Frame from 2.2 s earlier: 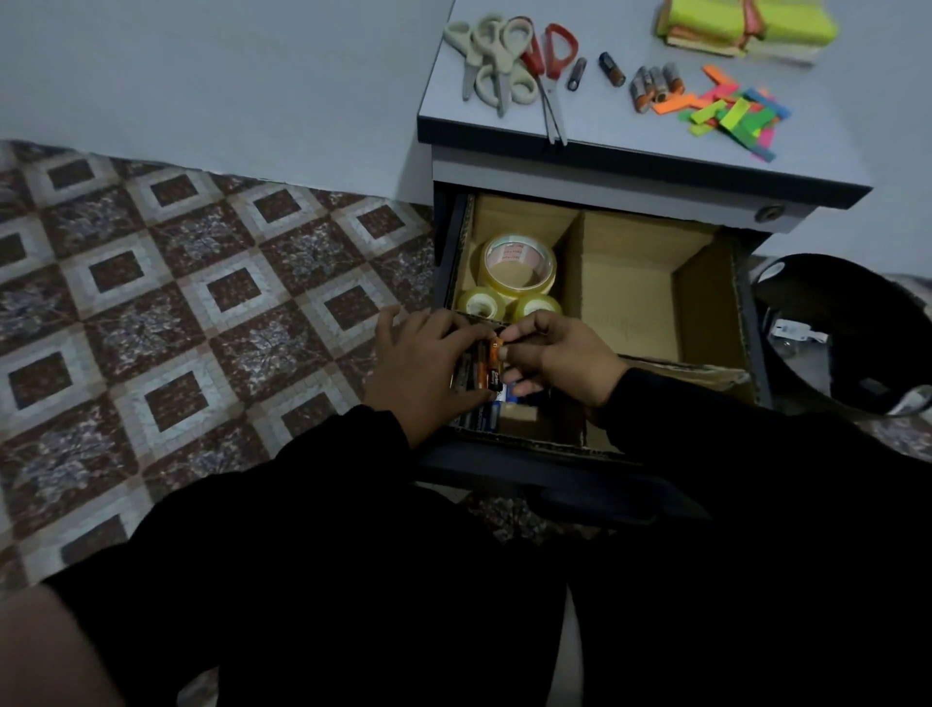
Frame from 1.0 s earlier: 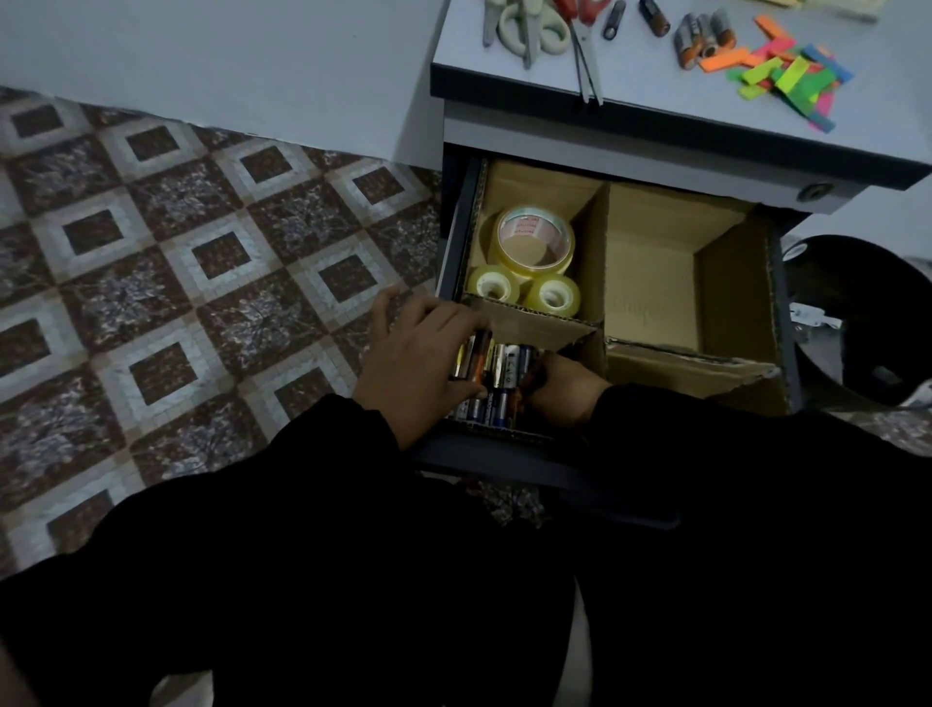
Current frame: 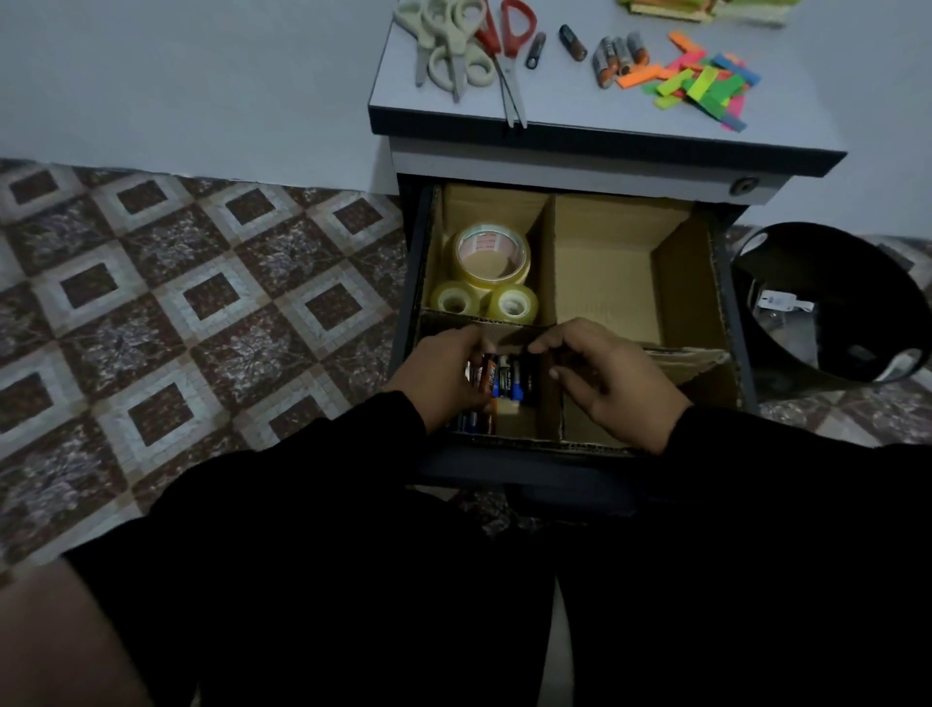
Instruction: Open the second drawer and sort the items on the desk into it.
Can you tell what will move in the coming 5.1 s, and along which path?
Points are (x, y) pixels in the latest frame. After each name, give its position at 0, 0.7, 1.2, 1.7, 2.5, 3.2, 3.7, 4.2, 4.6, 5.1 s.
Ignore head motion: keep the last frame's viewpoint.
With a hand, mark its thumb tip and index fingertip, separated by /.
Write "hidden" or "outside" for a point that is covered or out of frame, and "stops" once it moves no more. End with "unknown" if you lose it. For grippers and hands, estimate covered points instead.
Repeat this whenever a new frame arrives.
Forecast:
slim black battery: (536, 50) (536, 50) (536, 50) (536, 50) (536, 50) (536, 50) (536, 50) (540, 45) (560, 47) (570, 54)
left hand: (489, 405)/(492, 354) (504, 420)/(505, 384) (495, 404)/(502, 386) (502, 405)/(526, 393) (500, 409)/(513, 399) (555, 263)/(537, 252) (571, 78)/(566, 7) (543, 63)/(553, 24) (556, 57)/(543, 34) (583, 37)/(567, 5)
right hand: (553, 370)/(530, 349) (561, 344)/(552, 327) (562, 344)/(550, 327) (559, 344)/(550, 324) (559, 344)/(551, 329) (592, 259)/(587, 225) (671, 33)/outside (643, 46)/(627, 11) (645, 43)/(620, 11) (620, 58)/(615, 13)

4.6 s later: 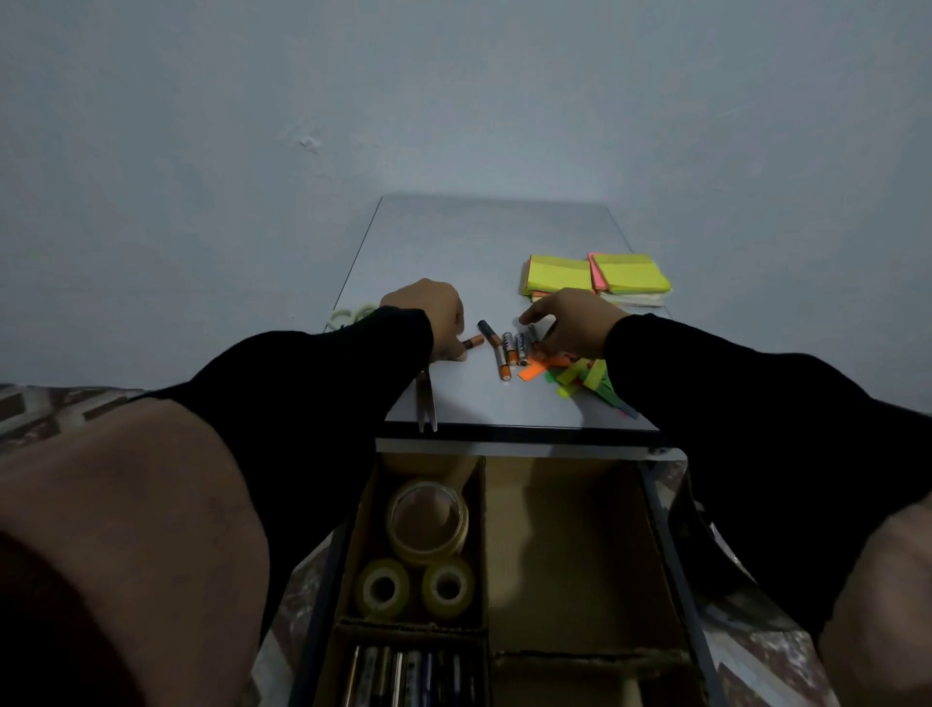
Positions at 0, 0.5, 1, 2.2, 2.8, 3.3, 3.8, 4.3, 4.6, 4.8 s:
slim black battery: (470, 343) (479, 348) (481, 338) hidden hidden (475, 319) (451, 572) outside hidden hidden
black battery with copper end: (489, 334) (489, 334) (489, 331) (495, 332) (495, 327) (487, 321) (468, 564) (451, 706) (459, 677) (457, 681)
pair of grey and orange batteries: (529, 341) (523, 345) (517, 340) (524, 336) (524, 336) (528, 331) (537, 565) (501, 684) (515, 655) (506, 645)
left hand: (468, 350)/(457, 328) (488, 337)/(475, 307) (477, 346)/(479, 319) (499, 344)/(492, 314) (501, 346)/(494, 315) (497, 346)/(485, 306) (473, 619)/(467, 529) outside/(456, 665) (462, 703)/(464, 637) (464, 701)/(462, 642)
right hand: (542, 339)/(519, 310) (522, 352)/(516, 313) (512, 351)/(510, 315) (514, 346)/(518, 318) (513, 344)/(519, 318) (520, 352)/(517, 308) (527, 603)/(513, 515) outside/(481, 625) (513, 689)/(496, 606) (504, 683)/(491, 599)

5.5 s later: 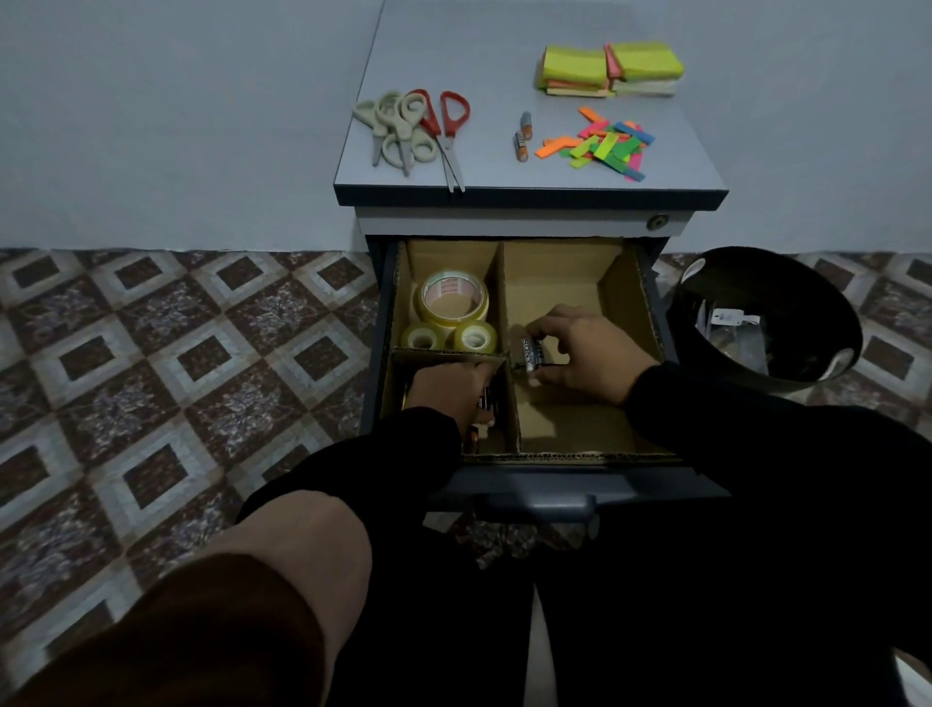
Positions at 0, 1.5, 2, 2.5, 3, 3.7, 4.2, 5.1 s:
black battery with copper end: (485, 399) (469, 387) hidden hidden hidden hidden hidden hidden
pair of grey and orange batteries: (532, 354) (509, 380) (524, 370) (526, 361) (504, 372) (473, 383) (460, 397) (463, 397)
left hand: (493, 412)/(491, 367) (468, 396)/(457, 386) (473, 407)/(464, 409) (473, 408)/(462, 407) (475, 386)/(475, 385) (471, 389)/(469, 384) (464, 407)/(453, 402) (463, 405)/(454, 399)
right hand: (528, 375)/(519, 328) (500, 404)/(488, 360) (513, 394)/(510, 364) (517, 384)/(512, 344) (493, 401)/(486, 326) (465, 412)/(454, 324) (552, 359)/(529, 325) (546, 363)/(527, 358)

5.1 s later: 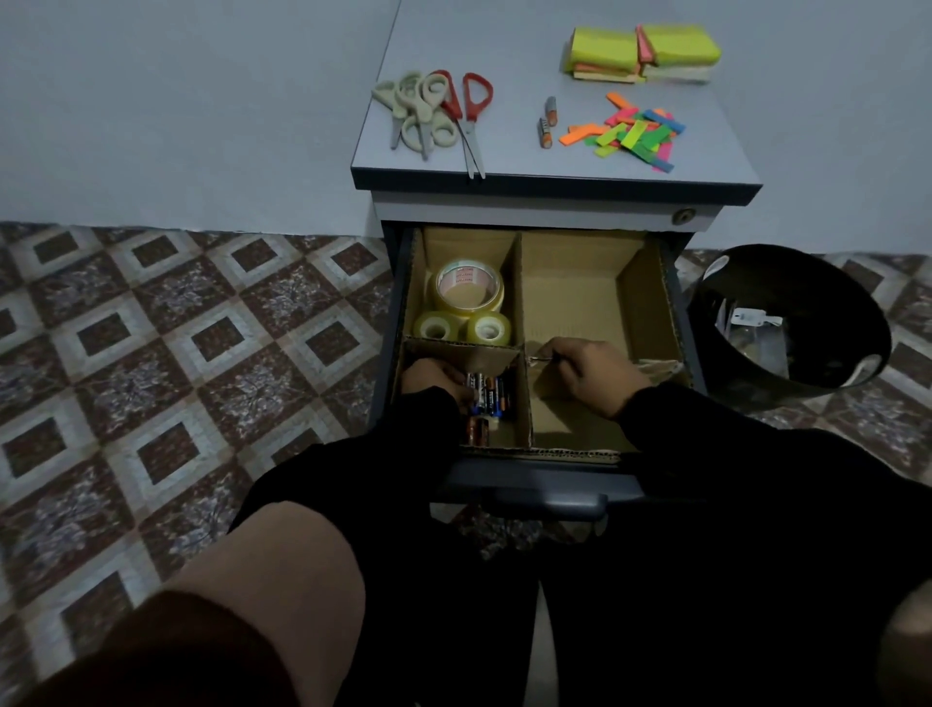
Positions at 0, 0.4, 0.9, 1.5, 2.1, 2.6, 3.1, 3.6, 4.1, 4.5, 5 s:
striped battery with orange end: (545, 133) (545, 133) (545, 133) (545, 133) (536, 118) (526, 170) (479, 379) (492, 414) (495, 421) (492, 427) (498, 433)
grey battery with orange end: (550, 111) (550, 111) (550, 111) (550, 111) (551, 115) (551, 174) (529, 344) (520, 382) (527, 381) (523, 381) (517, 385)
left hand: (474, 397)/(465, 391) (481, 388)/(466, 379) (501, 237)/(480, 229) (551, 139)/(531, 90) (546, 133)/(538, 102) (530, 195)/(536, 136) (475, 405)/(483, 360) (488, 433)/(493, 395) (503, 430)/(509, 403) (495, 417)/(500, 414) (482, 391)/(484, 377)
right hand: (561, 358)/(541, 352) (564, 351)/(550, 343) (572, 217)/(561, 201) (558, 114)/(562, 76) (544, 122)/(552, 92) (545, 188)/(542, 140) (524, 359)/(516, 303) (520, 399)/(511, 343) (527, 402)/(520, 346) (523, 401)/(517, 348) (515, 407)/(509, 354)

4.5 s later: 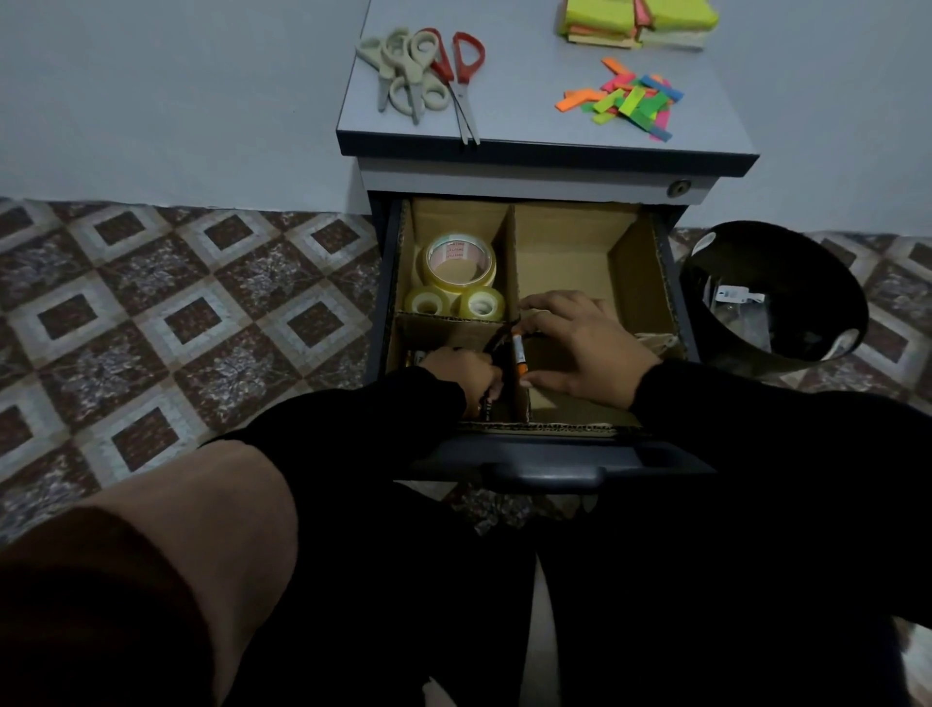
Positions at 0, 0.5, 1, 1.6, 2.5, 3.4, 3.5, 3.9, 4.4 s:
grey battery with orange end: (520, 356) (513, 360) (499, 357) (492, 373) (480, 379) (485, 387) (484, 386) hidden hidden
left hand: (490, 394)/(494, 391) (477, 367)/(479, 353) (503, 360)/(493, 359) (496, 375)/(476, 373) (488, 407)/(462, 390) (485, 402)/(509, 388) (488, 400)/(509, 383) (488, 389)/(499, 376) (492, 399)/(506, 379)
right hand: (520, 376)/(513, 323) (512, 383)/(506, 329) (503, 387)/(499, 334) (500, 394)/(500, 334) (524, 363)/(525, 304) (534, 366)/(537, 311) (534, 365)/(538, 309) (544, 376)/(546, 322) (546, 371)/(546, 322)

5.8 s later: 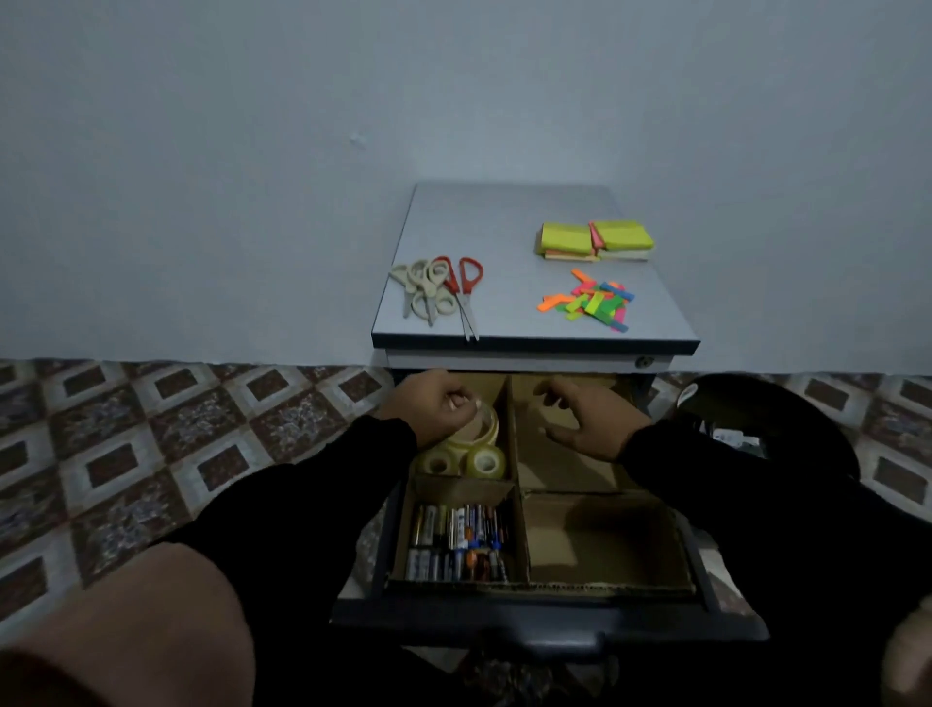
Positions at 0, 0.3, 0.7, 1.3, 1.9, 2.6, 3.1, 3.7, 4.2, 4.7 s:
red-handled scissors: (463, 296) (463, 296) (463, 293) (474, 291) (486, 290) (511, 278) (557, 372) (571, 429) (559, 432) (554, 440)
cream-handled scissors: (428, 287) (428, 287) (428, 287) (446, 277) (456, 273) (466, 256) (488, 384) (493, 434) (506, 431) (503, 431)
left hand: (474, 401)/(469, 402) (443, 319)/(441, 324) (422, 287)/(405, 295) (444, 294)/(423, 297) (447, 294)/(442, 297) (462, 284)/(452, 290) (477, 410)/(471, 414) (482, 455)/(476, 456) (490, 450)/(488, 450) (489, 448)/(487, 449)
right hand: (537, 426)/(534, 389) (500, 336)/(497, 304) (456, 303)/(467, 285) (484, 310)/(496, 308) (490, 309)/(499, 308) (528, 303)/(528, 302) (602, 415)/(604, 411) (607, 458)/(603, 447) (588, 458)/(581, 448) (584, 475)/(566, 448)

